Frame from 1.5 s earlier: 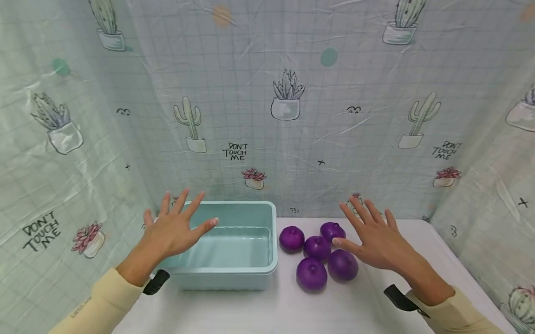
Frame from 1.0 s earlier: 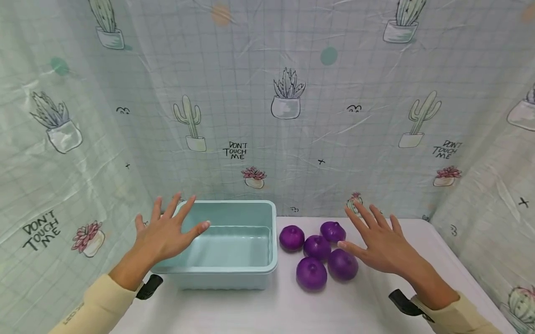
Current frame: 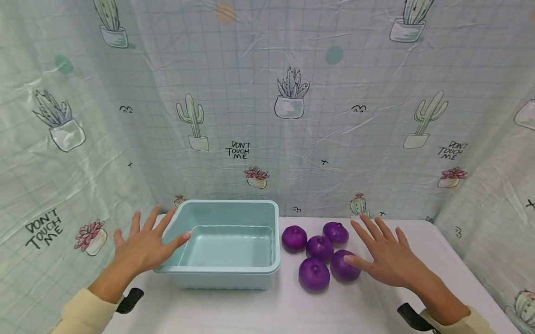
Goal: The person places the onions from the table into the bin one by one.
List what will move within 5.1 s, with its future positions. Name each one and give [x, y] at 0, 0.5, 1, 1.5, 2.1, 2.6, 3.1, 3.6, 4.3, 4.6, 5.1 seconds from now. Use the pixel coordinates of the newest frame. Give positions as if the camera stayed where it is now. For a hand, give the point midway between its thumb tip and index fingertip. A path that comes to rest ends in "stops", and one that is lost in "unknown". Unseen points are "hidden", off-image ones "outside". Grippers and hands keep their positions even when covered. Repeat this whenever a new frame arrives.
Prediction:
left hand: [178, 221] [169, 223] [164, 223] [161, 222] [166, 227] stops
right hand: [348, 241] [349, 246] [347, 250] [344, 258] [342, 263] [342, 263] [344, 263] [343, 265] [340, 264] stops

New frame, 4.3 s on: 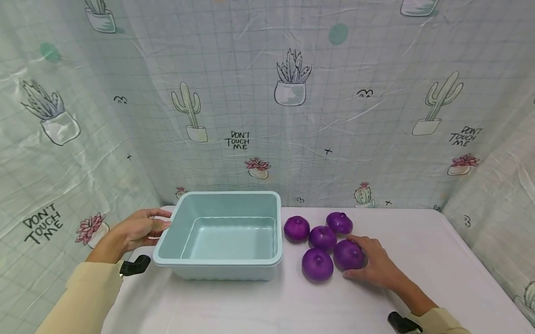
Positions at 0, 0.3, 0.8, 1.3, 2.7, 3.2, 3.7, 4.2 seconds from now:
purple onion: [349, 255] [349, 255] [348, 251] [337, 245] [300, 222] [279, 218] [253, 210] [234, 205]
right hand: [343, 256] [343, 255] [341, 253] [332, 245] [295, 223] [276, 220] [250, 211] [231, 208]

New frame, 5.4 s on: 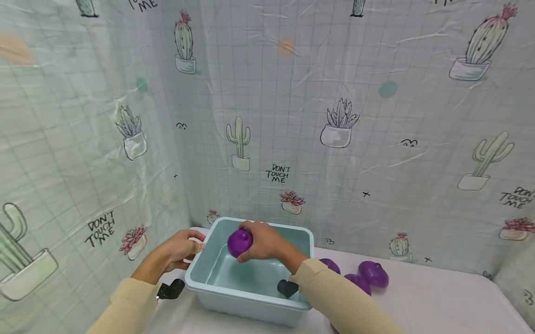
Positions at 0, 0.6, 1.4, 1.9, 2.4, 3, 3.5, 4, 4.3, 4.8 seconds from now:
purple onion: [241, 244] [235, 250] [233, 252] [237, 262] stops
right hand: [236, 246] [231, 253] [229, 255] [232, 251] [263, 242] [352, 273] [377, 271] [372, 271] stops

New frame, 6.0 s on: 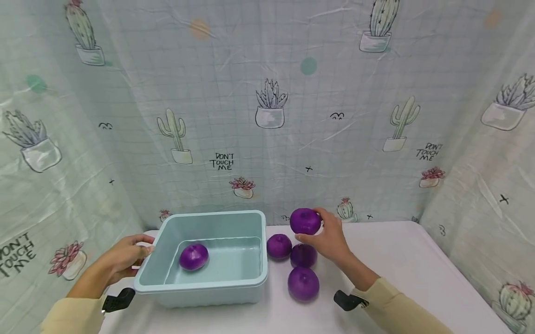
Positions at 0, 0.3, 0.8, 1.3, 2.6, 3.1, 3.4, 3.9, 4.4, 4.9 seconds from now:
purple onion: [305, 222] [291, 223] [257, 228] [225, 233] [191, 235] [185, 254] [183, 262] [180, 267] [180, 269] [192, 277]
right hand: [303, 223] [289, 226] [254, 230] [222, 234] [188, 237] [183, 255] [182, 263] [178, 269] stops

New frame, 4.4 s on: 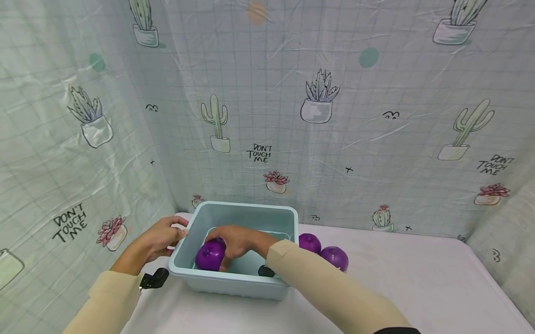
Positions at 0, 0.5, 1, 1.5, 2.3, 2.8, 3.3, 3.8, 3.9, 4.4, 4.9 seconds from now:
purple onion: [210, 256] [220, 265] stops
purple onion: [334, 259] [334, 259] [334, 259] [334, 259] [334, 259] [337, 259] [339, 259] [341, 254] [338, 253] [314, 248] [284, 235]
right hand: [210, 259] [209, 259] [222, 245] [275, 239] [344, 258] [335, 259] [336, 260] [336, 255] [333, 255] [312, 251] [283, 239]

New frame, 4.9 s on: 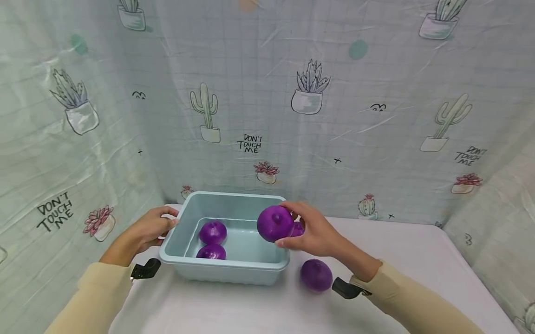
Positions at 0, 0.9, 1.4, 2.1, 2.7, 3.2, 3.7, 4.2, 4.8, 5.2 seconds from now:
purple onion: [275, 224] [241, 201] [233, 198] [234, 210] [233, 222] [233, 225] [245, 238] stops
right hand: [274, 227] [239, 205] [232, 201] [234, 211] [235, 223] [236, 226] [239, 226] [250, 216] [309, 253] [312, 273]

